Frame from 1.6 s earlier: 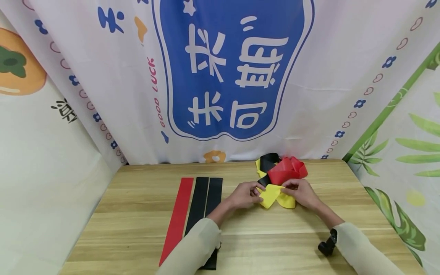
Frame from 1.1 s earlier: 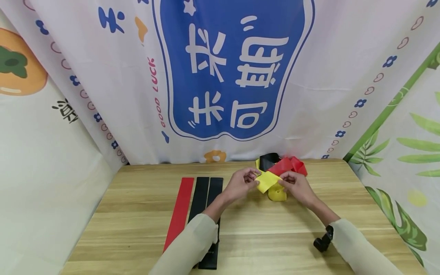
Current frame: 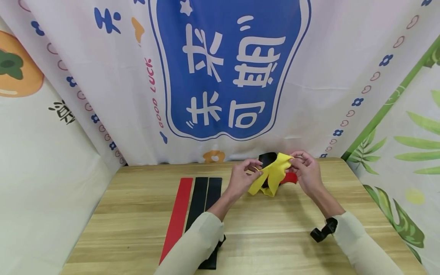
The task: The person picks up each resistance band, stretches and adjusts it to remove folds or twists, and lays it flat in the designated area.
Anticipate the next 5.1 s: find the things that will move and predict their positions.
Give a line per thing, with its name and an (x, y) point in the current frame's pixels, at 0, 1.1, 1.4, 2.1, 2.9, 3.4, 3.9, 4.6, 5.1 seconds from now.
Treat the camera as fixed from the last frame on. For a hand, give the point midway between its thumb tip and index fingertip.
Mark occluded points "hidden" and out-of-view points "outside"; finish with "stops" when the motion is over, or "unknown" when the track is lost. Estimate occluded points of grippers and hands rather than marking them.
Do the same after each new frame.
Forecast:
yellow resistance band: (274, 173) (281, 167) (283, 166) (279, 170) (273, 175) (272, 179) (271, 181) stops
left hand: (257, 168) (246, 176) (244, 175) (238, 177) (235, 180) (235, 186) (234, 192) stops
right hand: (283, 158) (300, 148) (304, 149) (307, 155) (303, 165) (300, 168) (298, 169) (298, 171) (295, 174)

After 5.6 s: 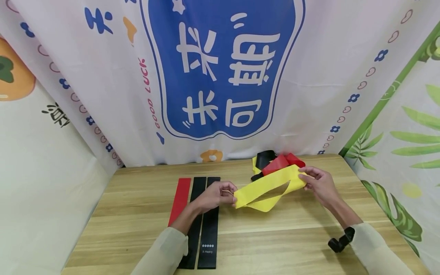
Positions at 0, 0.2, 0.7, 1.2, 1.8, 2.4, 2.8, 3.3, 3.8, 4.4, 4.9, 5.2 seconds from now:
yellow resistance band: (269, 185) (268, 186) (267, 183) (265, 194) (265, 192) (264, 192) (264, 192) (264, 194) (262, 194) (262, 191) (261, 189) (259, 186)
left hand: (231, 197) (230, 195) (227, 190) (223, 189) (221, 187) (220, 184) stops

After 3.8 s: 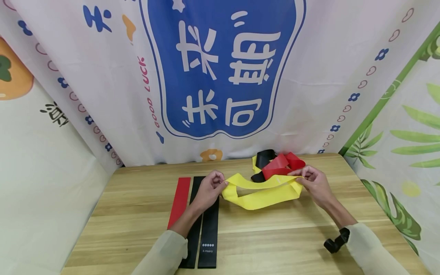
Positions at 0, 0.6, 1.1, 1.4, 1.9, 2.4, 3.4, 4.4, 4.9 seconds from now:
yellow resistance band: (263, 193) (263, 191) (261, 188) (260, 185) (259, 183) (259, 186) (258, 182) (259, 180) (259, 178)

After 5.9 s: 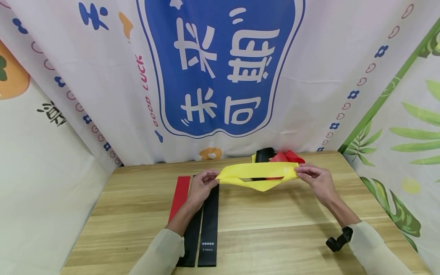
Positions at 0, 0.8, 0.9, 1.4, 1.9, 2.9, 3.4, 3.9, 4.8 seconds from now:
yellow resistance band: (258, 173) (261, 172) (261, 172) (261, 174) (259, 176) (256, 180) (253, 184) (250, 188) (245, 193)
left hand: (213, 177) (217, 176) (217, 174) (215, 171) (215, 174) (212, 184) (212, 192) (217, 208) (221, 219)
right hand: (289, 171) (292, 171) (292, 171) (293, 172) (292, 171) (288, 167) (282, 163) (273, 160) (257, 157)

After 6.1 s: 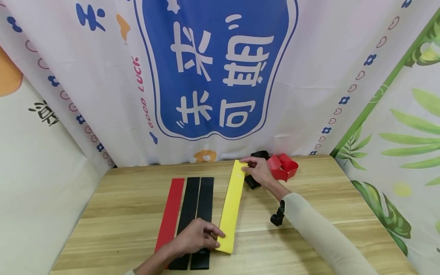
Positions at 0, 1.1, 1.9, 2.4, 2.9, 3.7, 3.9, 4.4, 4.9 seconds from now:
yellow resistance band: (232, 206) (224, 217) (221, 221) stops
left hand: (216, 240) (214, 254) (212, 258) (212, 259) (213, 252) (219, 212) (222, 202) (231, 184) (238, 180)
right hand: (234, 165) (220, 175) (215, 178) (215, 180) (218, 178) (238, 168) (241, 167) (250, 159) (253, 157)

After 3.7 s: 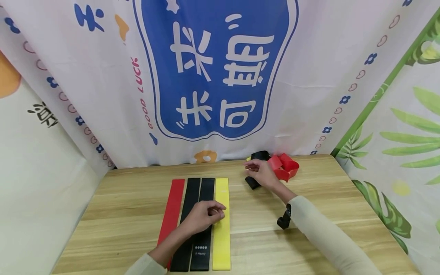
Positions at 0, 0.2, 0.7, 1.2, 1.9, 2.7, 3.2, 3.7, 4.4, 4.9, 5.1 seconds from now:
red resistance band: (283, 167) (283, 167) (283, 167) (283, 167) (283, 167) (283, 167) (277, 172) (284, 186) stops
left hand: (220, 213) (223, 202) (231, 185) (238, 180) (244, 180) (248, 180) (245, 178) (242, 174) (233, 176) (227, 177) (227, 179)
right hand: (239, 168) (242, 167) (250, 160) (254, 157) (256, 157) (256, 162) (261, 155) (266, 149) (270, 147) stops

